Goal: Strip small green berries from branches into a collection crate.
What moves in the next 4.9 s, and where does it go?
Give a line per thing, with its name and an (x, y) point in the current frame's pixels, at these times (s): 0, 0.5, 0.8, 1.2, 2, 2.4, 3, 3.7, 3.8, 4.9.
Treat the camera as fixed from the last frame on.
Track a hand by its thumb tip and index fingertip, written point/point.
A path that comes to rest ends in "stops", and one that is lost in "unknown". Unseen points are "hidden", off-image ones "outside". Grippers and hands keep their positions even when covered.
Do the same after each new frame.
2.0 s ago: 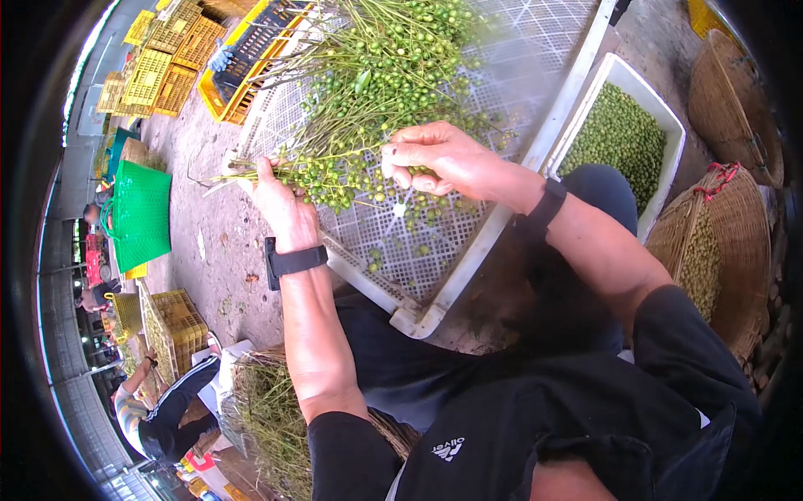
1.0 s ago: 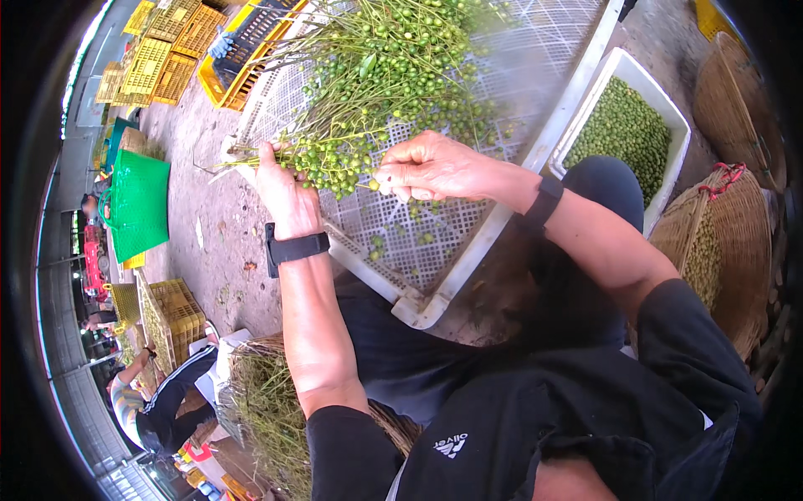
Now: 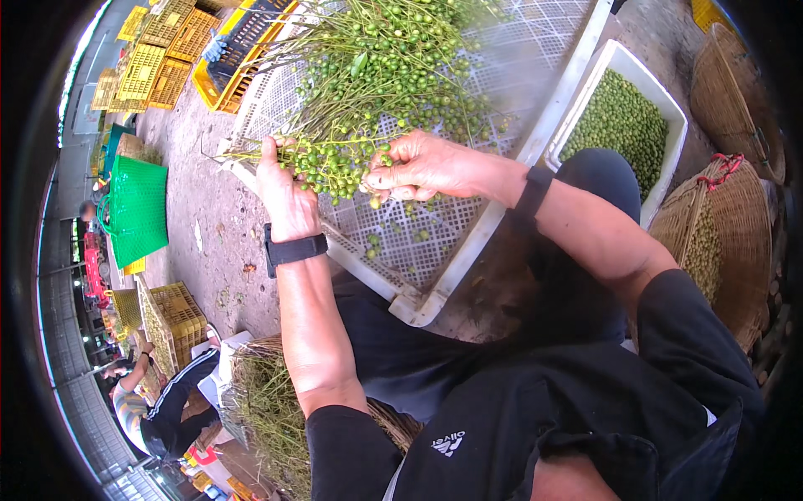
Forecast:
bunch of branches with green berries: (316, 162) (309, 164) (310, 161) (297, 166) (309, 165) (327, 167) (319, 163) (318, 172) (318, 168) (318, 175)
left hand: (261, 140)/(281, 141) (253, 148)/(266, 143) (253, 146)/(269, 141) (246, 153)/(260, 147) (262, 144)/(276, 141) (277, 134)/(294, 134) (281, 132)/(294, 133) (283, 131)/(293, 135) (283, 131)/(292, 135) (278, 124)/(288, 137)
right hand: (373, 180)/(378, 190) (377, 190)/(376, 202) (374, 183)/(377, 200) (387, 182)/(387, 181) (384, 170)/(388, 182) (371, 154)/(378, 156) (382, 116)/(381, 136) (380, 152)/(380, 165) (383, 146)/(383, 163) (375, 175)/(372, 166)

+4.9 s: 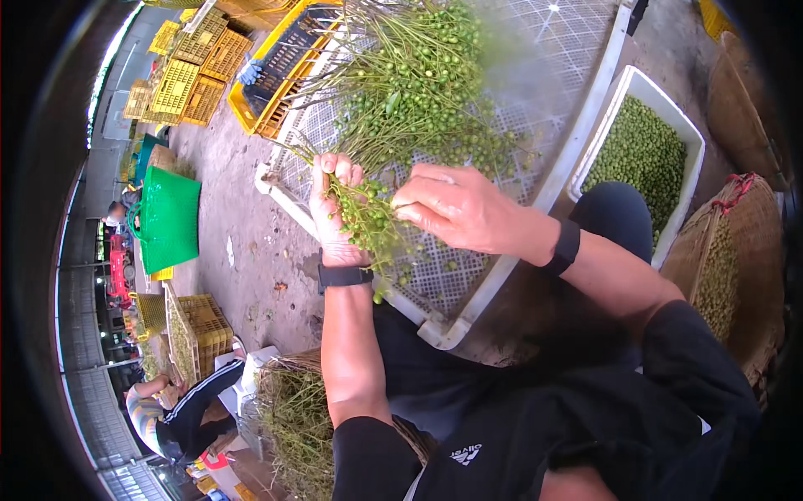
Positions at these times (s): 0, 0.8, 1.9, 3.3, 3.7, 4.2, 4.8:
bunch of branches with green berries: (355, 208) (360, 220) (383, 221) (398, 209) (404, 214) (396, 216) (390, 215)
left hand: (318, 159)/(328, 172) (317, 158)/(329, 177) (346, 165)/(358, 183) (365, 162)/(381, 186) (373, 165)/(387, 191) (337, 153)/(360, 180) (343, 155)/(365, 183)
right hand: (408, 212)/(406, 204) (401, 192)/(404, 204) (406, 197)/(415, 209) (407, 201)/(407, 194) (415, 198)/(411, 201) (418, 180)/(415, 189) (401, 191)/(407, 198)

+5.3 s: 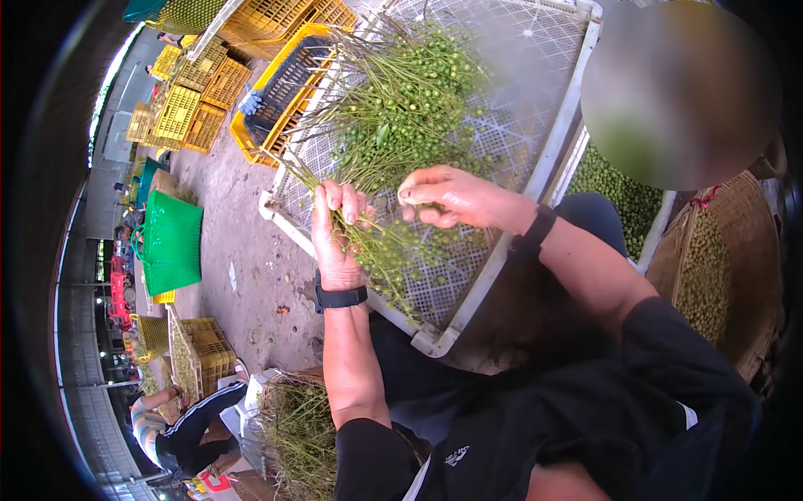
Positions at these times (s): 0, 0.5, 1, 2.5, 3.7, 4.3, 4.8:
bunch of branches with green berries: (366, 239) (360, 241) (362, 242) (368, 210) stops
left hand: (315, 185)/(335, 206) (307, 188)/(324, 207) (311, 187)/(328, 206) (334, 181)/(344, 189) (338, 189)/(347, 196) (331, 190)/(341, 192) (332, 190)/(339, 188)
right hand: (404, 193)/(405, 209) (396, 231)/(399, 240) (384, 222)/(392, 231) (398, 222)/(402, 226) (381, 217)/(392, 215) (389, 211)/(390, 212) (397, 209)/(394, 206)

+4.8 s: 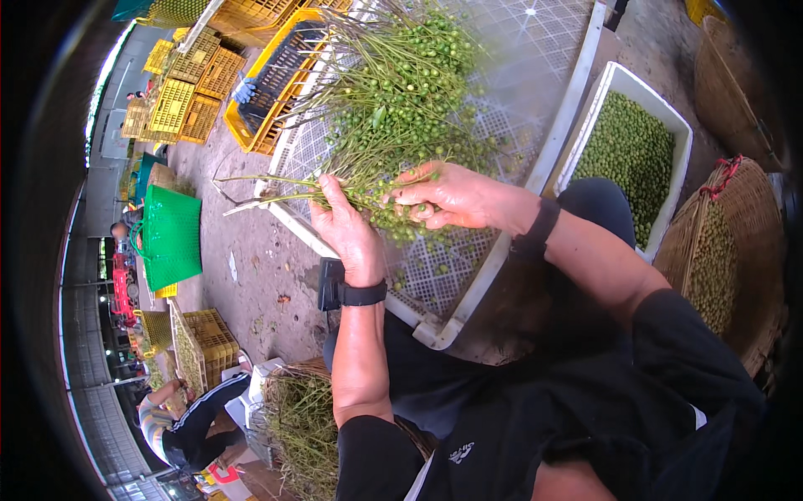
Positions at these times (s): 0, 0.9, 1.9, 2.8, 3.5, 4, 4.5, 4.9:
bunch of branches with green berries: (365, 199) (358, 200) (344, 203) (362, 183) (353, 193) (346, 192) (342, 197) (346, 200)
left hand: (324, 179)/(332, 177) (315, 184)/(324, 184) (302, 190)/(315, 196) (312, 173)/(327, 178) (308, 175)/(320, 180) (299, 179)/(311, 180) (288, 191)/(300, 187) (294, 189)/(299, 182)
right hand: (394, 197)/(390, 194) (393, 202)/(396, 205) (399, 209)/(392, 218) (391, 185)/(395, 194) (387, 183)/(394, 192) (396, 194)/(380, 196) (397, 172)/(388, 175) (380, 210)/(389, 194)

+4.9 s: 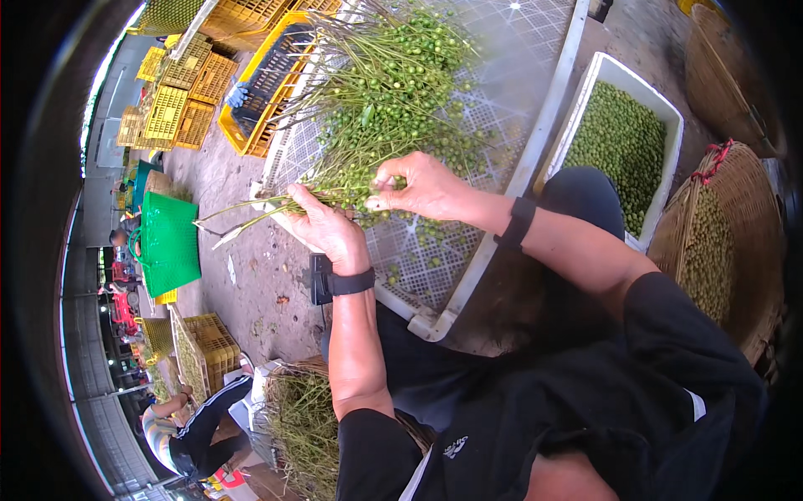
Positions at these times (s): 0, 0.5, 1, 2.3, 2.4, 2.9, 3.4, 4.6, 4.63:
left hand: (288, 186)/(293, 180) (291, 183)/(299, 182) (288, 189)/(295, 183) (304, 196)/(324, 181) (308, 193)/(327, 179) (286, 201)/(301, 195) (304, 194)/(320, 181) stops
right hand: (372, 204)/(381, 189) (381, 194)/(384, 207) (389, 188)/(384, 201) (368, 212)/(371, 209) (370, 212)/(377, 209) (385, 201)/(383, 206) (381, 204)/(392, 215) (374, 214)/(387, 222) (374, 216)/(389, 226)

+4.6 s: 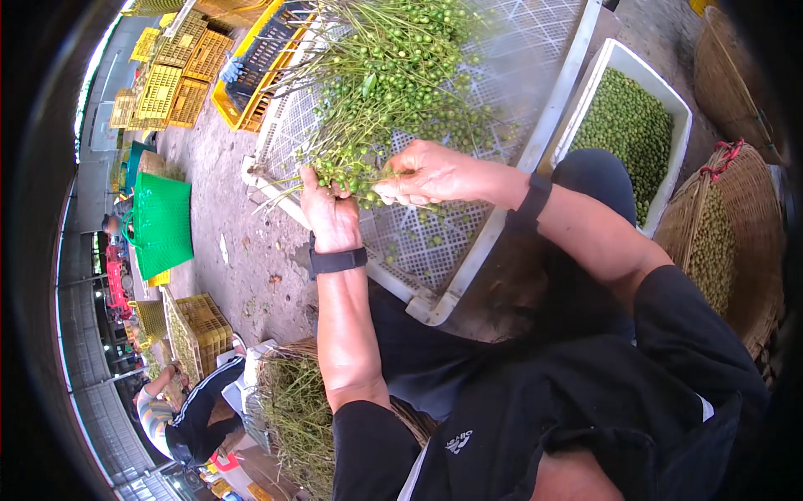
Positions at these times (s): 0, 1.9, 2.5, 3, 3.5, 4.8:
left hand: (301, 170)/(321, 159) (324, 164)/(329, 159) (325, 160)/(333, 151) (314, 166)/(318, 158) (317, 163)/(320, 159) (311, 148)/(340, 134)
right hand: (376, 189)/(391, 200) (375, 186)/(382, 192) (378, 197)/(387, 208) (387, 188)/(401, 203) (381, 199)/(386, 206) (382, 162)/(372, 154)

